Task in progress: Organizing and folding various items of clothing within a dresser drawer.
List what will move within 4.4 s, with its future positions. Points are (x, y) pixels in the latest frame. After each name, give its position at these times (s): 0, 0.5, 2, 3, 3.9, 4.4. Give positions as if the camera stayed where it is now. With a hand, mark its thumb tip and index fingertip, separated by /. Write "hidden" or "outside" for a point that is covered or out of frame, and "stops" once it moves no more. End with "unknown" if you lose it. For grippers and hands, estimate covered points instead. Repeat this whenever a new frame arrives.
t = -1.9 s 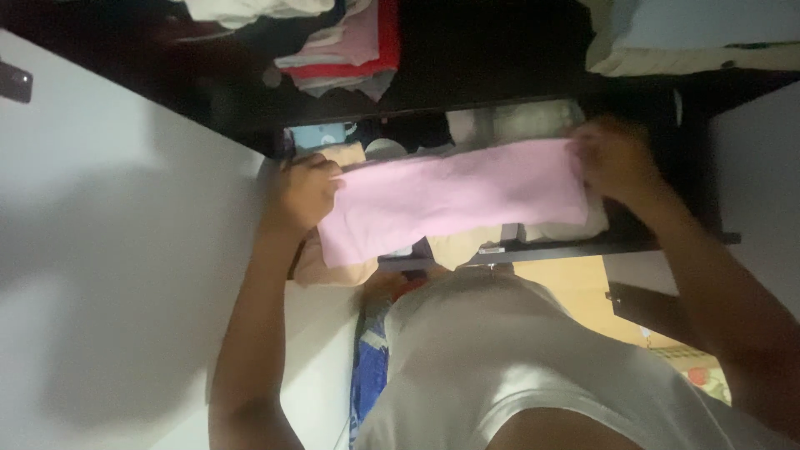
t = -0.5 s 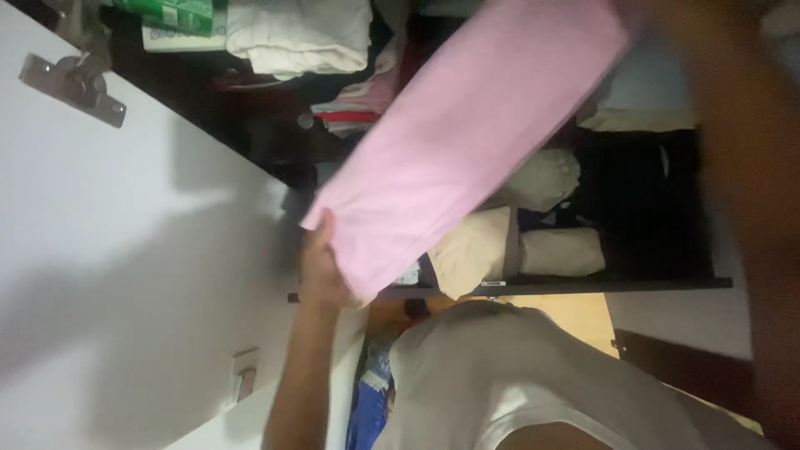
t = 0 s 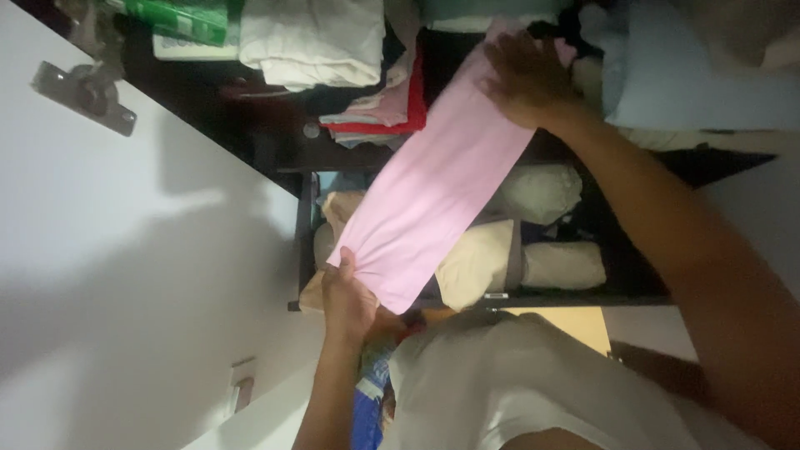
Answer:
pink garment: (440, 169) (457, 139) (485, 128) (494, 127) (505, 112) (494, 98)
left hand: (344, 247)/(367, 236) (371, 238)/(386, 233) (464, 176)/(464, 164) (466, 184)/(440, 145) (465, 124)/(454, 96) (488, 51)/(472, 46)
right hand: (481, 85)/(485, 45) (418, 271)/(405, 194) (492, 101)/(489, 91) (503, 94)/(509, 77) (476, 78)/(478, 47) (526, 88)/(555, 57)

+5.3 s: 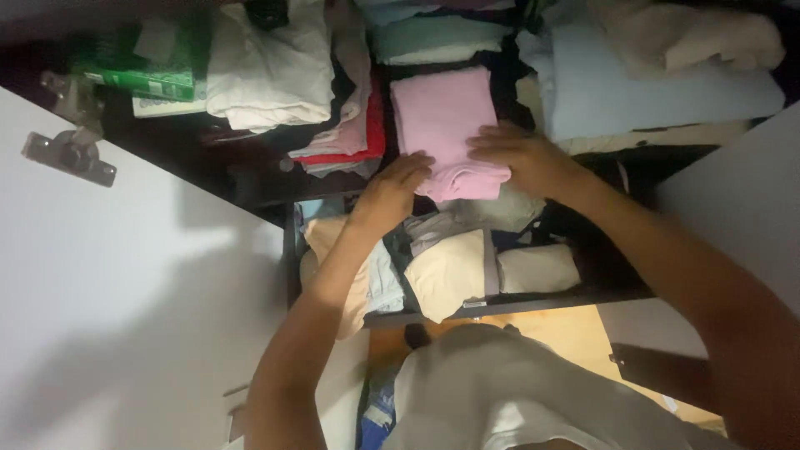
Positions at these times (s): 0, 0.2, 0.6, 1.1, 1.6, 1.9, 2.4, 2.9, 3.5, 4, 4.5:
pink garment: (446, 131) (451, 133) (452, 115) (455, 126) (462, 114) (467, 118) (456, 125) (469, 164) (641, 260) (606, 284) (621, 282)
left hand: (407, 188)/(429, 170) (412, 184)/(425, 166) (478, 169)/(472, 128) (446, 173)/(449, 126) (431, 112)/(399, 84) (462, 133)/(453, 99) (446, 105)/(442, 88) (463, 157)/(459, 130) (574, 266)/(574, 232) (538, 291)/(544, 250) (609, 296)/(617, 252)
right hand: (490, 178)/(471, 152) (500, 179)/(481, 156) (492, 130)/(487, 111) (480, 169)/(472, 119) (493, 99)/(508, 71) (465, 106)/(474, 68) (448, 94)/(451, 103) (467, 173)/(473, 134) (660, 279)/(632, 239) (625, 292)/(599, 254) (636, 280)/(624, 263)

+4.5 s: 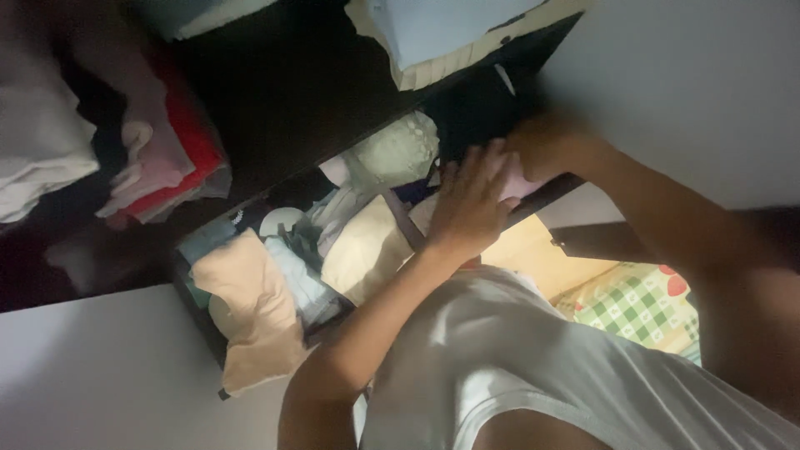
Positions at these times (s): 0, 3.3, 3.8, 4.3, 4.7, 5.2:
pink garment: (518, 179) (484, 183) stops
cream garment: (366, 250) (333, 258) (337, 258) (260, 219) (255, 138) (233, 97)
left hand: (505, 204)/(494, 157) (312, 264)/(291, 242) (338, 294)/(333, 269) (210, 242)/(249, 218) (219, 184)/(259, 138) (290, 223)/(293, 193)

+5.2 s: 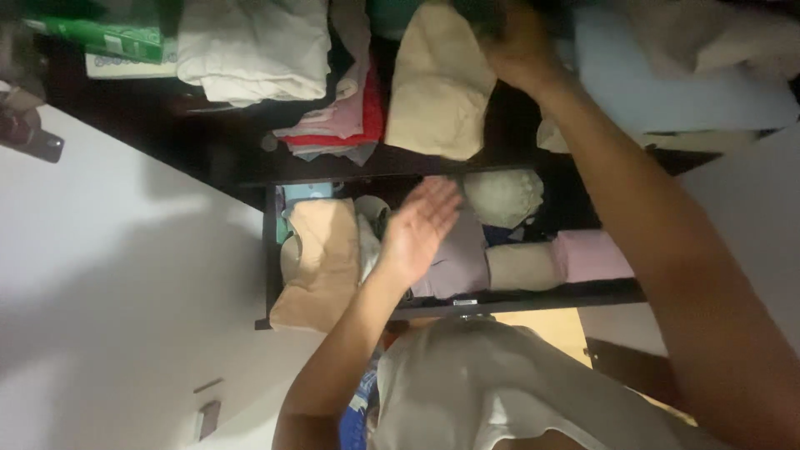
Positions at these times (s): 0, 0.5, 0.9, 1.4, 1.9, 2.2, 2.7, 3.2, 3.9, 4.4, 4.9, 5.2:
cream garment: (440, 85) (407, 126) (407, 155) (431, 119) (452, 83) (460, 103) (470, 96) (485, 94) (479, 86) (468, 91) (477, 125) (471, 132)
left hand: (422, 201)/(434, 179) (383, 203)/(382, 187) (409, 247)/(408, 231) (436, 289)/(440, 274) (448, 138)/(438, 114) (450, 175)/(444, 130) (443, 121)/(432, 113) (484, 146)/(470, 100) (444, 74)/(429, 54) (462, 107)/(458, 68) (465, 169)/(460, 107) (463, 184)/(465, 110)
right hand: (478, 43)/(478, 28) (409, 137)/(431, 121) (362, 169)/(378, 143) (449, 121)/(465, 106) (473, 120)/(494, 76) (484, 161)/(477, 118) (506, 119)/(512, 117) (513, 121)/(517, 87) (509, 77)/(519, 68) (475, 110)/(464, 70) (470, 179)/(476, 103) (489, 173)/(471, 99)

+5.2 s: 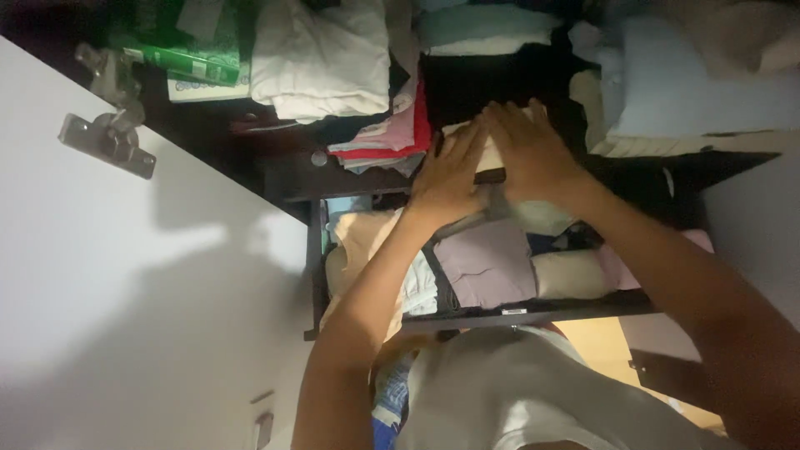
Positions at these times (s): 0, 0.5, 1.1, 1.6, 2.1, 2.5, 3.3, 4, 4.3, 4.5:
cream garment: (489, 144) (491, 168) (556, 259) (552, 278) (552, 281) (543, 266) stops
lavender garment: (485, 264) (485, 264) (497, 264) (489, 265) (489, 263) (476, 259) (468, 228) (472, 229) (467, 222) (466, 225)
left hand: (483, 195)/(482, 123) (474, 193)/(491, 144) (515, 292)/(506, 230) (486, 308)/(495, 233) (481, 288)/(485, 224) (472, 268)/(474, 216) (650, 317)/(666, 289) (719, 332)/(717, 317) (732, 337)/(701, 331) (715, 307)/(675, 286)
right hand: (509, 183)/(488, 112) (499, 191)/(498, 135) (590, 286)/(574, 239) (556, 295)/(552, 255) (536, 304)/(538, 251) (482, 309)/(472, 258) (475, 224)/(474, 205) (475, 224)/(475, 209) (468, 220)/(473, 222) (466, 223)/(468, 217)

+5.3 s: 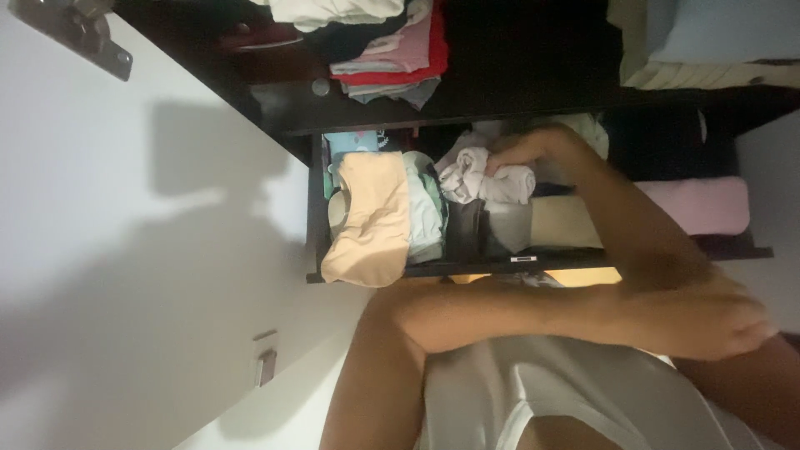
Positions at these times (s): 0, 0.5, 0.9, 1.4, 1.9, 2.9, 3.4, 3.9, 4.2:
lavender garment: (485, 177) (480, 213) (486, 213) (478, 214) stops
white folded garment: (331, 11) (331, 11) outside outside outside outside (185, 6) stops
black garment: (356, 37) (356, 37) (356, 37) (356, 37) (322, 21) outside (511, 24) (518, 19) (503, 30)
left hand: (738, 336)/(763, 321) (740, 344)/(714, 334) outside outside outside outside (402, 67)/outside (595, 249)/(642, 178) (645, 234)/(682, 196)
right hand: (485, 179)/(489, 179) (502, 218)/(479, 195) (521, 242)/(475, 204) (442, 18)/outside (353, 19)/outside outside (573, 65)/(549, 29) (524, 55)/(546, 3) (520, 56)/outside

